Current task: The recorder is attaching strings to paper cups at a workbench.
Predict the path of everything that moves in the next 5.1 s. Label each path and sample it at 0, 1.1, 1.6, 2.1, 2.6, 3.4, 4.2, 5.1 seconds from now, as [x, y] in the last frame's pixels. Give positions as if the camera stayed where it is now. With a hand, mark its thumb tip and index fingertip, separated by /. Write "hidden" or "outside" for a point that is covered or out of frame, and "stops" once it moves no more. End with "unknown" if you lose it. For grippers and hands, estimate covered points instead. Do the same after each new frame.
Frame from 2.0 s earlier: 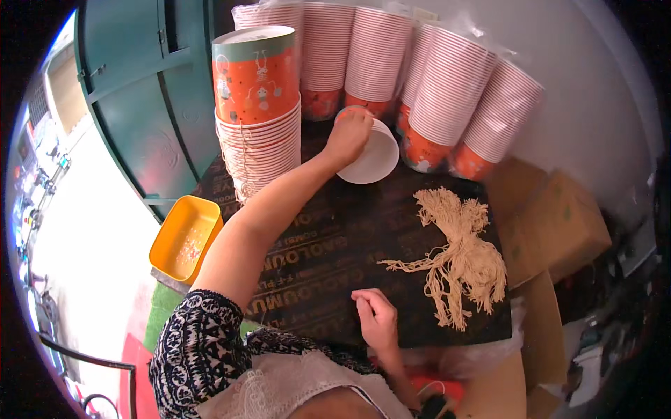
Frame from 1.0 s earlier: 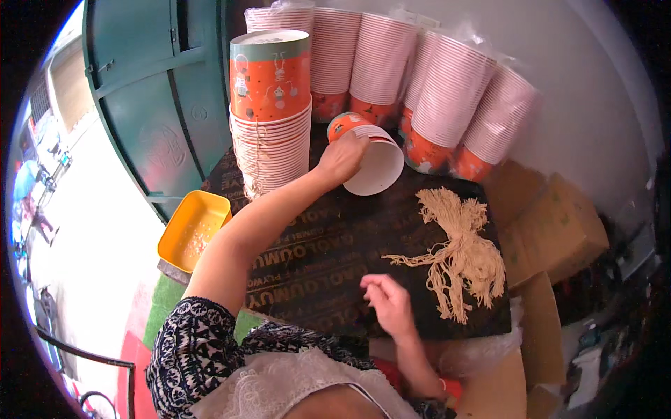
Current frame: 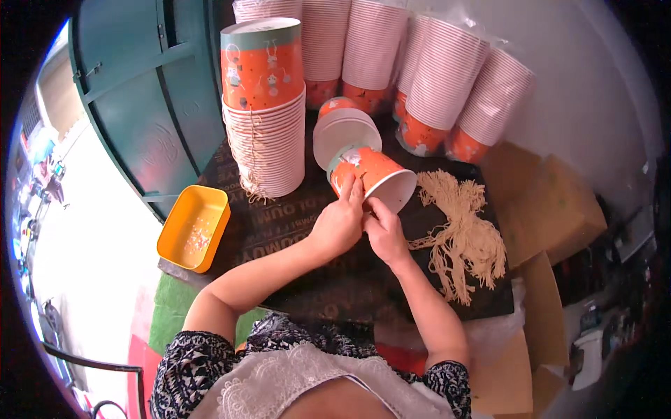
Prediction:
orange paper cup with white inside: [372, 179] [338, 227] [338, 222] [338, 219] [340, 219] [349, 206] stops
single beige string: hidden hidden hidden hidden hidden [397, 270] [393, 280] [382, 268]
left hand: [357, 215]/[353, 179] [337, 247]/[348, 219] [322, 262]/[328, 254] [318, 261]/[325, 255] [317, 264]/[323, 256] [341, 277]/[341, 257] [326, 276]/[327, 271] [325, 272]/[324, 270]
right hand: [364, 214]/[359, 201] [375, 256]/[374, 253] [404, 257]/[407, 244] [446, 270]/[448, 268] [424, 243]/[423, 237] [369, 280]/[369, 281] [355, 282]/[357, 284] [362, 249]/[366, 259]

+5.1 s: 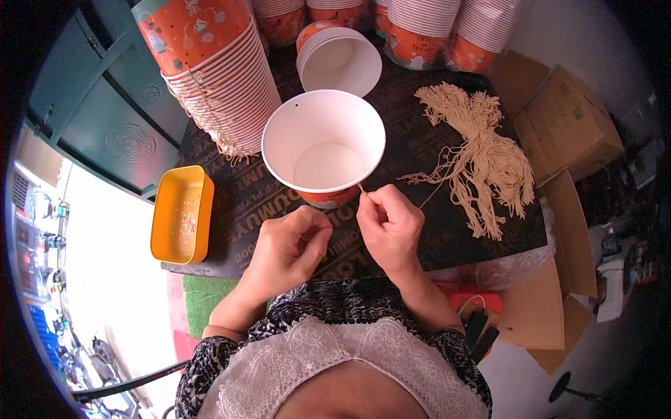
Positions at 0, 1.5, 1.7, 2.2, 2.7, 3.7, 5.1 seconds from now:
single beige string: [393, 213] [384, 206] [375, 195] [381, 160] [381, 158] [383, 163] [386, 173]
left hand: [324, 232]/[322, 230] [358, 196]/[355, 194] [362, 184]/[358, 186] [368, 182]/[362, 181] [364, 180]/[364, 176] [373, 174]/[368, 163] [362, 157]/[362, 157]
right hand: [365, 193]/[372, 205] [360, 207]/[361, 207] [372, 195]/[368, 205] [381, 156]/[377, 161] [380, 178]/[386, 169] [391, 171]/[386, 154] [383, 198]/[384, 193]

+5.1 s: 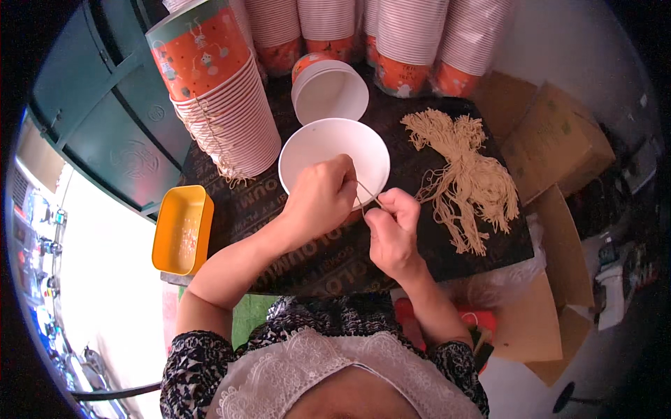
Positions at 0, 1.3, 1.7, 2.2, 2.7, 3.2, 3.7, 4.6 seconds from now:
orange paper cup with white inside: [334, 167] [334, 167] [334, 167] [334, 167] [336, 171] [326, 171] [330, 214] [299, 176]
single beige string: [370, 196] [364, 204] [364, 202] [369, 201] [376, 225] [376, 219] [382, 205] [365, 185]
left hand: [348, 182]/[348, 182] [353, 201]/[354, 196] [354, 203]/[353, 194] [360, 212]/[355, 209] [346, 202]/[349, 201] [346, 195]/[346, 189] [255, 242]/[292, 222] [339, 248]/[342, 242]
right hand: [368, 218]/[368, 213] [366, 207]/[365, 204] [367, 206]/[365, 207] [368, 207]/[366, 208] [382, 240]/[385, 232] [379, 224]/[384, 208] [383, 198]/[381, 201] [406, 200]/[397, 199]

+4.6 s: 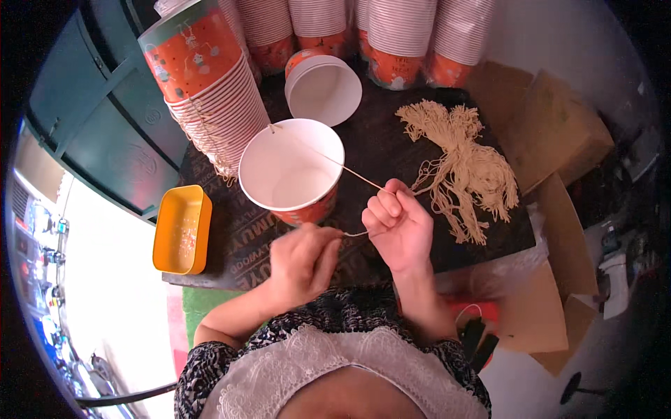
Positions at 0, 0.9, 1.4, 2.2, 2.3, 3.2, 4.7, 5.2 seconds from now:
single beige string: [359, 176] [345, 170] [348, 166] [350, 164] [350, 164] [346, 161] [350, 159] [368, 155]
left hand: [335, 241]/[338, 235] [334, 260]/[326, 260] [289, 230]/[292, 240] [291, 238]/[292, 248] [291, 239]/[292, 248] [310, 206]/[314, 196] [337, 206]/[327, 207] [355, 197]/[352, 197]
right hand: [401, 190]/[392, 189] [346, 249]/[339, 239] [335, 231]/[344, 234] [337, 221]/[341, 232] unknown

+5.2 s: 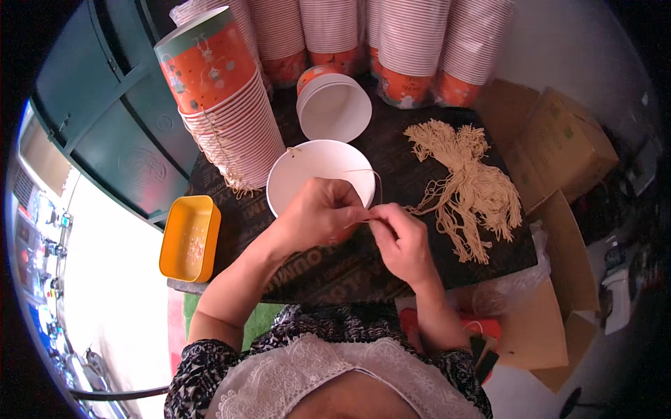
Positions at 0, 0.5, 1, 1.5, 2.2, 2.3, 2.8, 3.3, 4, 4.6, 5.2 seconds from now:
single beige string: [376, 175] [367, 194] [371, 178] [373, 187] [382, 183] [386, 184] [370, 185] [374, 179] [363, 193] [370, 203] [382, 197]
left hand: [363, 216]/[360, 216] [369, 220]/[364, 219] [364, 205]/[363, 205] [367, 204]/[363, 203] [362, 205]/[370, 197] [362, 208]/[371, 194] [336, 208]/[344, 203] [370, 212]/[361, 220] [374, 214]/[376, 209] [363, 158]/[379, 185] [374, 214]/[378, 206]
right hand: [373, 222]/[373, 214] [388, 212]/[382, 216] [380, 214]/[380, 200] [377, 208]/[380, 205] [389, 204]/[389, 201] [397, 209]/[393, 207] [391, 213]/[389, 206] [392, 201]/[384, 190] [377, 195]/[373, 190] [383, 212]/[382, 199] [391, 194]/[389, 190]

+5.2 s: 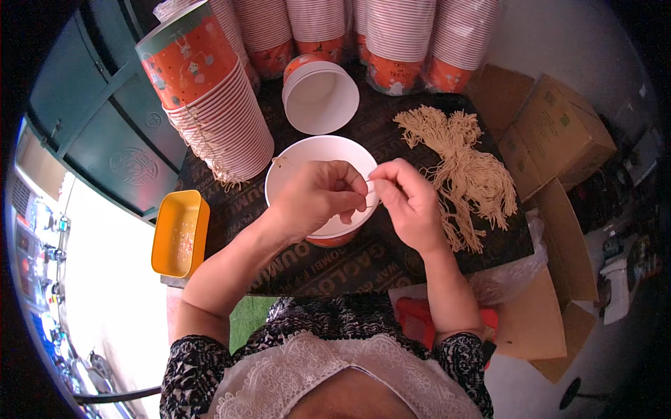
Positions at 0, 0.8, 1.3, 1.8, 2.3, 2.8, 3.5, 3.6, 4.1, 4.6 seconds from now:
orange paper cup with white inside: [322, 189] [322, 189] [322, 189] [322, 189] [322, 189] [322, 189] [322, 189] [322, 189] [293, 179] [295, 179]
single beige string: [368, 185] [339, 174] [348, 177] [343, 180] [329, 184] [327, 188] [326, 207] [327, 207] [333, 200] [331, 187]
left hand: [360, 203]/[364, 195] [365, 203]/[367, 200] [365, 202]/[362, 199] [356, 208]/[352, 203] [345, 216]/[343, 203] [340, 210]/[337, 205] [319, 180]/[310, 191] [323, 183]/[316, 192] [330, 200]/[339, 189] [321, 211]/[319, 200]
right hand: [378, 182]/[375, 178] [361, 190]/[345, 169] [377, 194]/[381, 188] [367, 212]/[369, 207] [363, 203]/[356, 191] [362, 213]/[363, 210] [352, 236]/[352, 233] [351, 230]/[351, 225] [332, 221]/[337, 217] [335, 217]/[337, 212]

